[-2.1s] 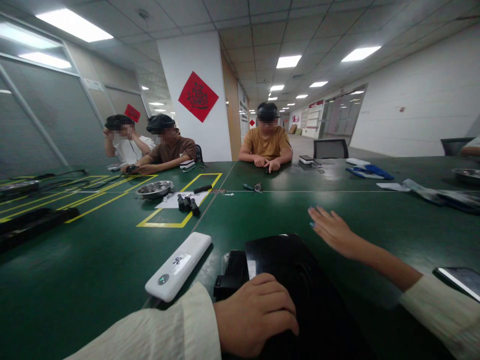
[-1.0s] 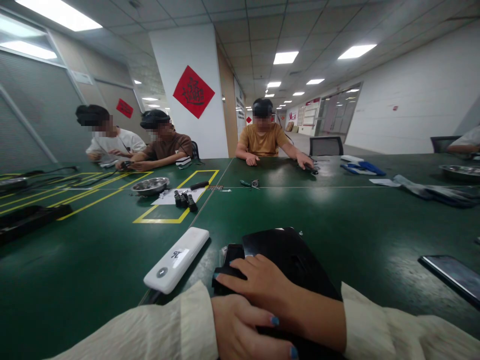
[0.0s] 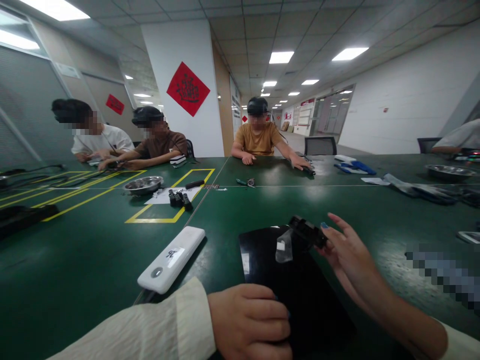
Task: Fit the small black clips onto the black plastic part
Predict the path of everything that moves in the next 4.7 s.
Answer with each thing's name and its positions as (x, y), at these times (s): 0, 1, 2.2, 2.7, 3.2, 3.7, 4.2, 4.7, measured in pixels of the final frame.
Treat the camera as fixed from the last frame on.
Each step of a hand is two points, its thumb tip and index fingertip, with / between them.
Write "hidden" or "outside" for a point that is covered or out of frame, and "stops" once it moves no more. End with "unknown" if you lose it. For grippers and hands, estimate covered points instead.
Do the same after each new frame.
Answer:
small black clip: (306, 234) (304, 247) (301, 247) (291, 243) stops
left hand: outside/(287, 355) outside/(282, 343) (282, 359)/(282, 342) outside/(281, 341) (280, 354)/(280, 342) (260, 272)/(274, 272) (267, 279)/(279, 281) (250, 253)/(253, 275)
right hand: (321, 227)/(329, 215) (317, 242)/(315, 227) (311, 239)/(293, 225) (303, 241)/(290, 222) (299, 229)/(294, 230) (300, 245)/(290, 242) (279, 276)/(271, 277) (287, 246)/(277, 219)

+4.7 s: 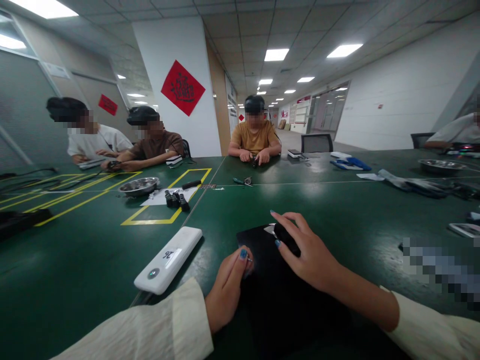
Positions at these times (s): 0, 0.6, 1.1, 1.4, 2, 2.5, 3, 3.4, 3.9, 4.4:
glossy black plastic panel: (283, 282) (291, 255) (283, 267) (276, 270) (262, 273) (264, 273) (260, 273) (258, 273) (256, 272) (252, 272)
small black clip: (286, 238) hidden hidden hidden (282, 250) (284, 250) (282, 251) (281, 253) stops
left hand: (245, 251)/(249, 273) (252, 248)/(252, 269) (253, 250)/(256, 260) (252, 252)/(255, 260) (249, 248)/(250, 268) (250, 252)/(246, 277) (248, 259)/(252, 250) (251, 255)/(255, 261) (250, 252)/(249, 271) (250, 256)/(253, 263)
right hand: (282, 243)/(273, 216) (303, 235)/(293, 227) (290, 251)/(283, 231) (291, 258)/(284, 229) (288, 271)/(286, 226) (294, 260)/(285, 228) (293, 258)/(286, 230) (291, 263)/(285, 230) (291, 264)/(285, 237) (288, 265)/(285, 237)

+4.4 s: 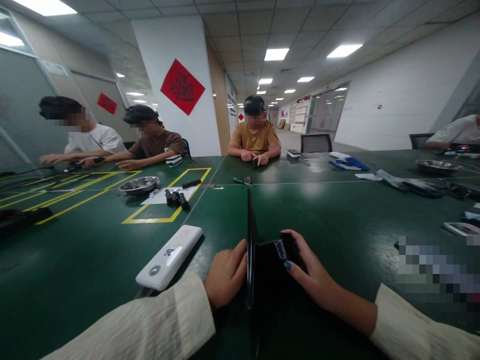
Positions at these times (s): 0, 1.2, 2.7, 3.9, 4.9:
glossy black plastic panel: (251, 268) (253, 269) (261, 269) (261, 270) (265, 269)

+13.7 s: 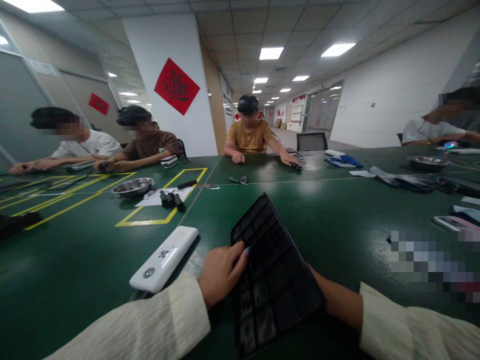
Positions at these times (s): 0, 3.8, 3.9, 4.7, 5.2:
glossy black plastic panel: (273, 272) (255, 269) (256, 269) (255, 259) (258, 252)
small black clip: hidden (262, 240) (262, 238) (252, 220) (252, 220)
left hand: (247, 251)/(242, 264) (214, 228)/(216, 224) (215, 230)/(215, 225) (233, 245)/(233, 257) (257, 305)/(258, 317)

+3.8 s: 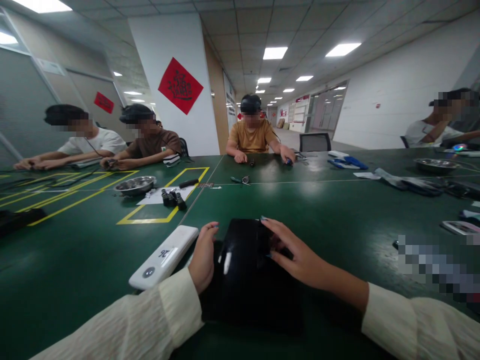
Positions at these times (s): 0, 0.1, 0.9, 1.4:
glossy black plastic panel: (257, 272) (258, 272) (257, 261) (260, 254)
small black clip: (265, 243) (265, 241) (255, 221) (255, 221)
left hand: (215, 229)/(217, 225) (216, 230)/(216, 225) (235, 247)/(234, 259) (258, 310)/(260, 322)
right hand: (274, 254)/(263, 224) (273, 257)/(261, 227) (259, 310)/(226, 297) (234, 287)/(217, 273)

